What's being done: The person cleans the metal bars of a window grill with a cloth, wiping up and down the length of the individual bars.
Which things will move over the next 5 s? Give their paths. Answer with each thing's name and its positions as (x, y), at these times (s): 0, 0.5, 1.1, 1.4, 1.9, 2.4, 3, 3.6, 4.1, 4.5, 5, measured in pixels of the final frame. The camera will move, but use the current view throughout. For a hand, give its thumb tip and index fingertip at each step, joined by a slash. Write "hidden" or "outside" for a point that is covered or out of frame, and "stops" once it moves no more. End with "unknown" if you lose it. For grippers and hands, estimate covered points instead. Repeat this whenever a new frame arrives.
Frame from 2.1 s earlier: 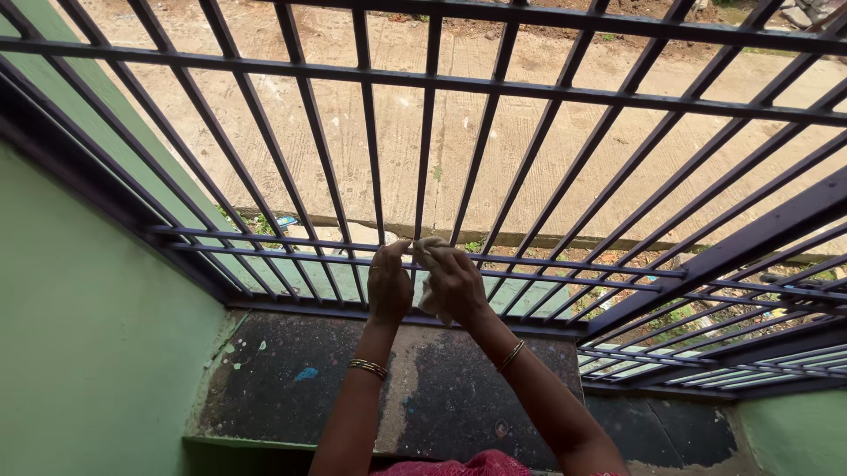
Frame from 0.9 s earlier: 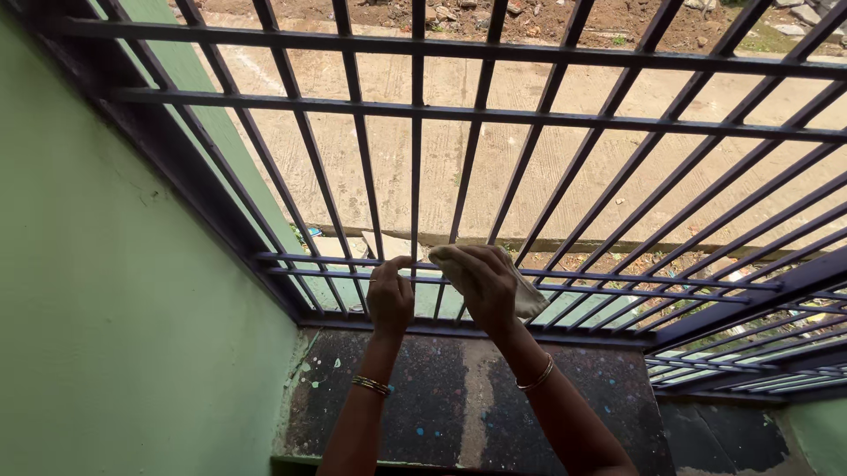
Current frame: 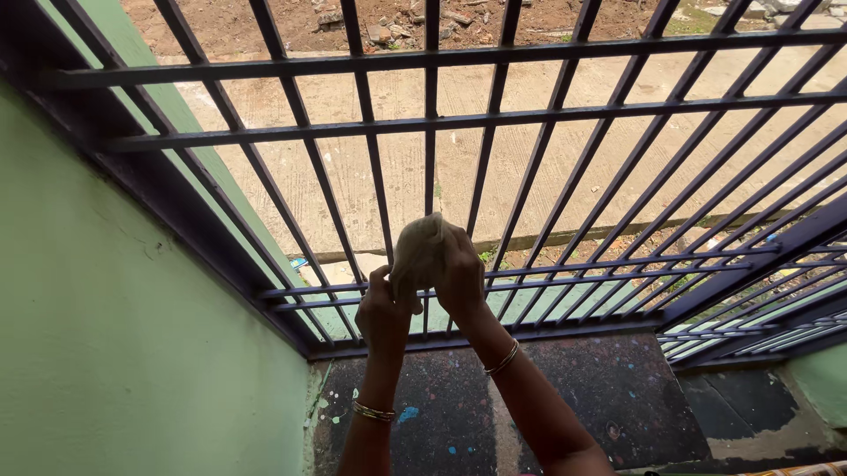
grey-beige cleaning cloth: (418, 251) (440, 180) (424, 243) (420, 253) (481, 259) (479, 198) (453, 276) (464, 277) (471, 275) (470, 204) (453, 267)
left hand: (412, 277)/(388, 265) (459, 240)/(440, 207) (398, 237)/(386, 226) (397, 232)/(404, 237) (400, 241)/(407, 250) stops
right hand: (424, 247)/(436, 223) (419, 181)/(439, 153) (413, 236)/(413, 239) (405, 259)/(432, 230) (475, 261)/(492, 228) (490, 136)/(491, 143) (457, 239)/(460, 245) (457, 265)/(470, 262) (465, 266)/(468, 261) (464, 179)/(476, 159) (457, 235)/(462, 244)

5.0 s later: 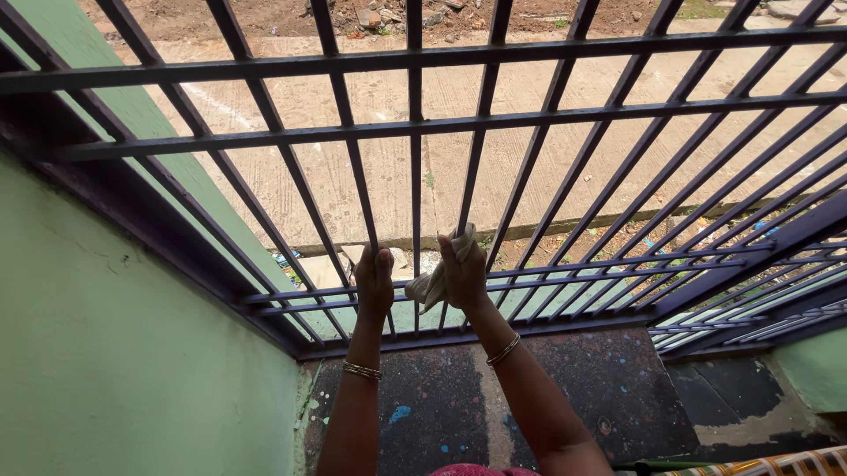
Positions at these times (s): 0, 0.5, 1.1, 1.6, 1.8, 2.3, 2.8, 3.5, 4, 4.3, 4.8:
grey-beige cleaning cloth: (437, 275) (425, 205) (412, 280) (397, 247) (403, 265) (413, 278) (414, 285) (417, 288) (421, 287) (402, 296) (415, 292)
right hand: (440, 242)/(446, 251) (407, 196)/(429, 171) (401, 250)/(406, 250) (396, 193)/(401, 200) (399, 219)/(403, 227) (399, 264)/(411, 258) (412, 280)/(416, 275) (412, 282)/(421, 263) (412, 288)/(421, 280) (390, 297)/(394, 283) (418, 287)/(413, 279)

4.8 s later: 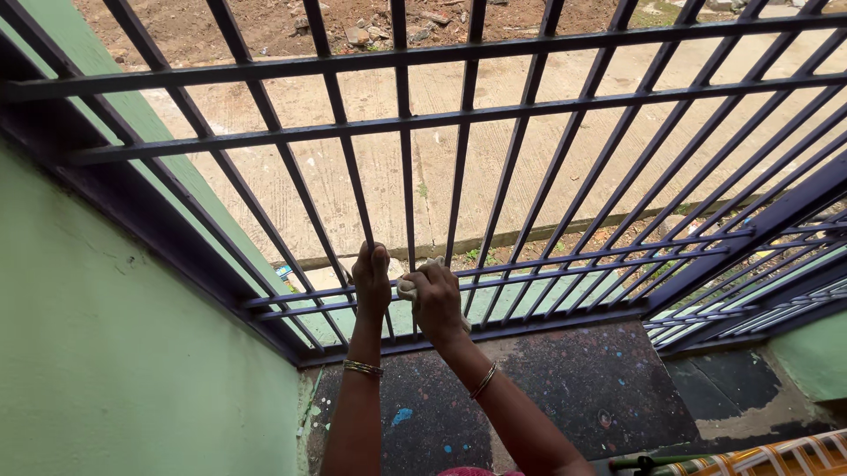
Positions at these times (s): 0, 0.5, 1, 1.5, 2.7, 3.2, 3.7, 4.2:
grey-beige cleaning cloth: (412, 288) (489, 281) (430, 309) (501, 268) (513, 267) (540, 213) (513, 268) (541, 281)
left hand: (379, 247)/(386, 256) (386, 250)/(392, 259) (379, 250)/(386, 255) (443, 268)/(393, 259) (460, 223)/(463, 227) stops
right hand: (414, 283)/(408, 276) (497, 283)/(496, 271) (434, 292)/(432, 282) (497, 284)/(493, 272) (507, 249)/(514, 231) (552, 172)/(534, 178) (508, 244)/(513, 244) (531, 272)/(552, 244)

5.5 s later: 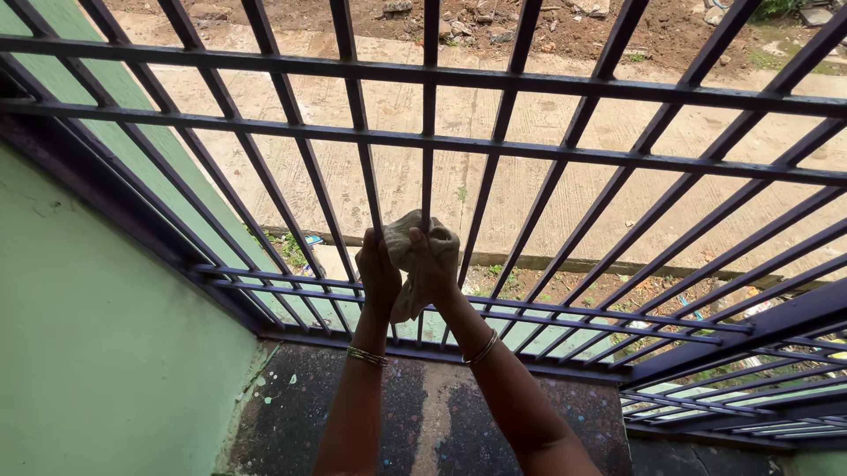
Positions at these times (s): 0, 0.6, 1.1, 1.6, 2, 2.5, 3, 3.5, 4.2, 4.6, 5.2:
grey-beige cleaning cloth: (417, 255) (427, 285) (426, 296) (430, 304) (524, 330) (447, 326) (496, 316) (530, 239) (509, 263) (501, 299) (492, 342)
left hand: (383, 237)/(389, 236) (387, 237)/(396, 241) (389, 237)/(396, 239) (387, 236)/(395, 239) (389, 237)/(397, 239) (394, 252)/(400, 257) stops
right hand: (417, 233)/(414, 235) (416, 301)/(425, 280) (419, 311)/(428, 279) (431, 314)/(438, 290) (536, 326)/(542, 308) (454, 313)/(468, 294) (500, 303)/(507, 289) (542, 165)/(543, 154) (517, 213)/(519, 220) (477, 302)/(511, 273) (529, 304)/(521, 294)

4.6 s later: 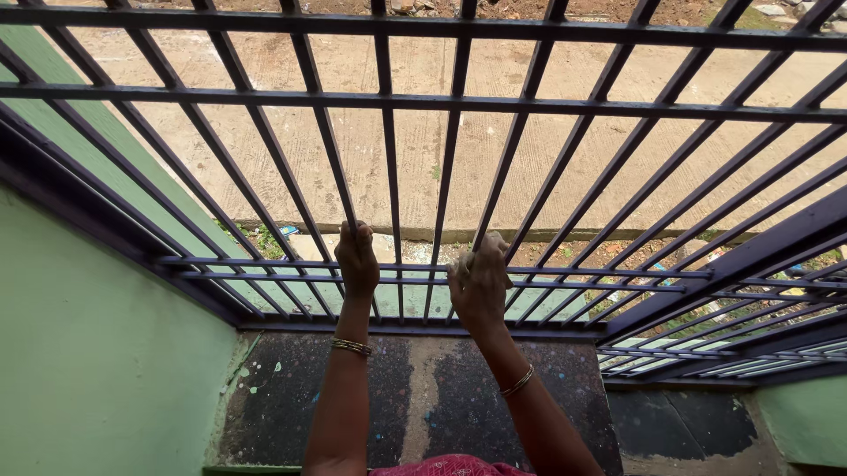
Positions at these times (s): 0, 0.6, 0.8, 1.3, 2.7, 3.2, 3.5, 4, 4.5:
grey-beige cleaning cloth: (474, 262) (467, 302) (446, 241) (424, 242) (412, 263) (413, 279) (392, 260) (440, 276) (429, 290)
right hand: (451, 266)/(482, 235) (500, 262)/(492, 254) (463, 242)/(478, 211) (427, 210)/(431, 206) (420, 255)/(436, 237) (415, 288)/(425, 273) (375, 274)/(370, 257) (444, 286)/(448, 261) (436, 287)/(445, 260)

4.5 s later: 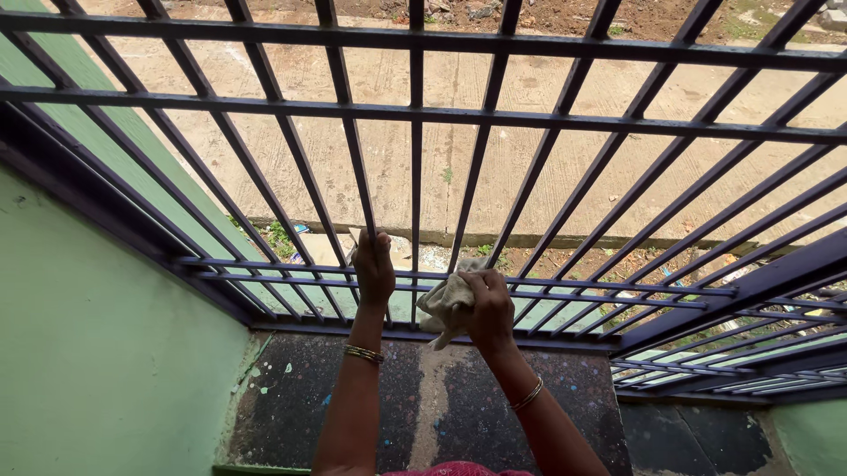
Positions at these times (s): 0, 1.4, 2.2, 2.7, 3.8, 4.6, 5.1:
grey-beige cleaning cloth: (447, 303) (509, 301) (524, 246) (546, 235) (570, 206) (529, 267) (502, 282)
right hand: (454, 299)/(463, 273) (525, 284)/(539, 268) (515, 231)/(540, 221) (538, 209)/(556, 194) (601, 158)/(576, 168) (551, 236)/(536, 230) (504, 275)/(535, 254)

